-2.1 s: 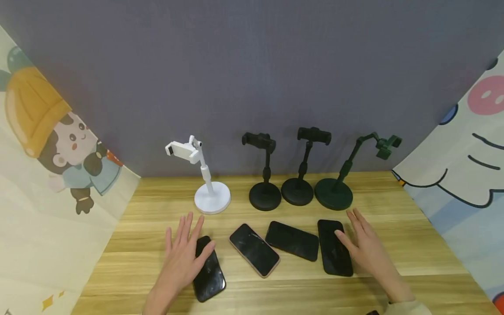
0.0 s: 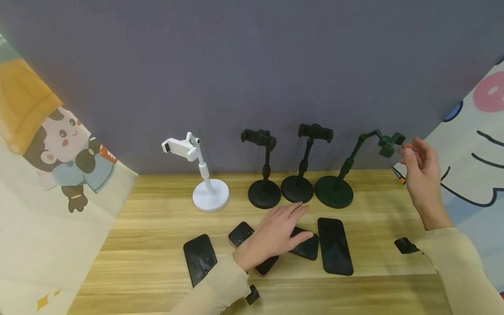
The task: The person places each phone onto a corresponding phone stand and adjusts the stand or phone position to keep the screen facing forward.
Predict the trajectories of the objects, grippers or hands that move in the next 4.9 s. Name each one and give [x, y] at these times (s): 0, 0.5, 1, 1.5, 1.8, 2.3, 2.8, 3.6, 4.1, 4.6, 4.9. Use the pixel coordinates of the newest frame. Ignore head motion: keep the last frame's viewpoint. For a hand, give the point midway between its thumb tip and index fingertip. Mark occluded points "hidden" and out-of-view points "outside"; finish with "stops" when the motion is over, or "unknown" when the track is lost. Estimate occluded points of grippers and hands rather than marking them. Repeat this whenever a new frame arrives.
dark green phone stand: [349, 163] [349, 163] [349, 162] [349, 163] [349, 163] [348, 163] [350, 163] [353, 167] [354, 170] stops
left hand: [314, 221] [325, 208] [342, 209] [345, 210] [349, 209] [348, 210] [347, 211] [344, 217] [343, 219] [340, 219] [338, 219]
right hand: [417, 144] [410, 127] [404, 129] [403, 132] [403, 133] [402, 134] [403, 134] [410, 144] [410, 148] [410, 153] [409, 154]

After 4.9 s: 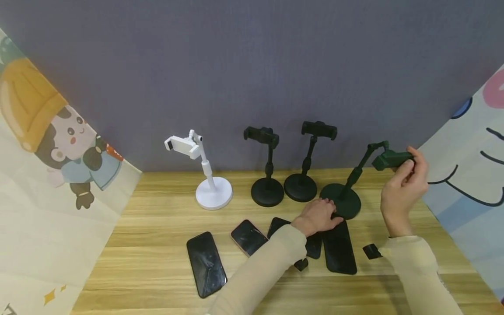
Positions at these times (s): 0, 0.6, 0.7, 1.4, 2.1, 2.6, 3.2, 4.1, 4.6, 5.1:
left hand: [342, 218] [339, 218] [339, 218] [337, 220] [347, 235] [345, 245] [343, 258] [326, 258] [321, 259] [320, 260]
right hand: [415, 152] [410, 152] [410, 152] [412, 152] [397, 168] [382, 178] [354, 194] [338, 216] stops

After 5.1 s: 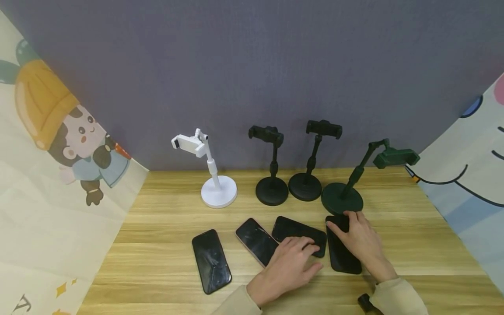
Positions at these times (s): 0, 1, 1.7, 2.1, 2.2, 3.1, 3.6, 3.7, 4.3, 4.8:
large black smartphone: [343, 244] [343, 244] [343, 243] [344, 237] [344, 236] [344, 223] [342, 219] stops
left hand: [324, 259] [327, 262] [328, 263] [328, 261] [328, 261] [335, 251] [335, 236] [336, 234] [338, 230] [339, 231]
right hand: [341, 219] [338, 222] [338, 219] [341, 214] [342, 211] [349, 204] stops

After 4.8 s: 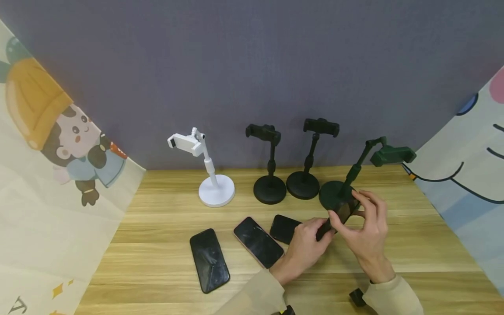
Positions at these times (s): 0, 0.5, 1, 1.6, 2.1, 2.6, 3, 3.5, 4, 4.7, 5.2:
large black smartphone: [339, 218] [340, 214] [339, 214] [338, 214] [339, 215] [341, 216] [348, 214] [362, 213] [370, 212] stops
left hand: [337, 229] [337, 230] [336, 229] [336, 228] [336, 228] [338, 230] [342, 231] [344, 234] [348, 224] [363, 191] [380, 163]
right hand: [349, 203] [351, 200] [348, 198] [346, 201] [346, 203] [349, 203] [357, 202] [372, 199] [381, 197] stops

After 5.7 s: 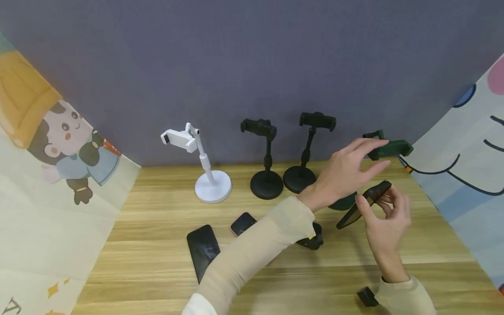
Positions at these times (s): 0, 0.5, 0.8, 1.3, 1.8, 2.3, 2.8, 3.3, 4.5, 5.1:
large black smartphone: [364, 204] [362, 205] [363, 205] [376, 194] [391, 176] [405, 162] [404, 153] [403, 152] [403, 148] [400, 148]
right hand: [375, 190] [372, 190] [374, 190] [388, 178] [405, 162] [419, 144] [414, 132] [411, 130] [412, 127] [408, 126]

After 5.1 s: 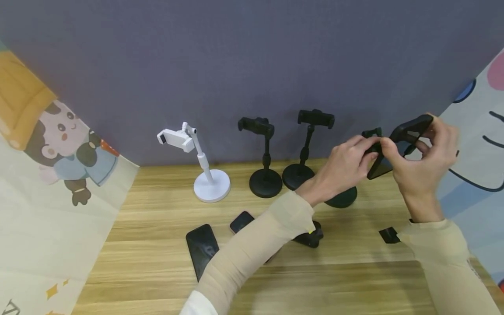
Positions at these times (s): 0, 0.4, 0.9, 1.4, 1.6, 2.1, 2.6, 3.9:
right hand: [408, 124] [408, 123] [409, 121] [409, 120] [409, 119] [409, 119] [410, 118] [417, 141]

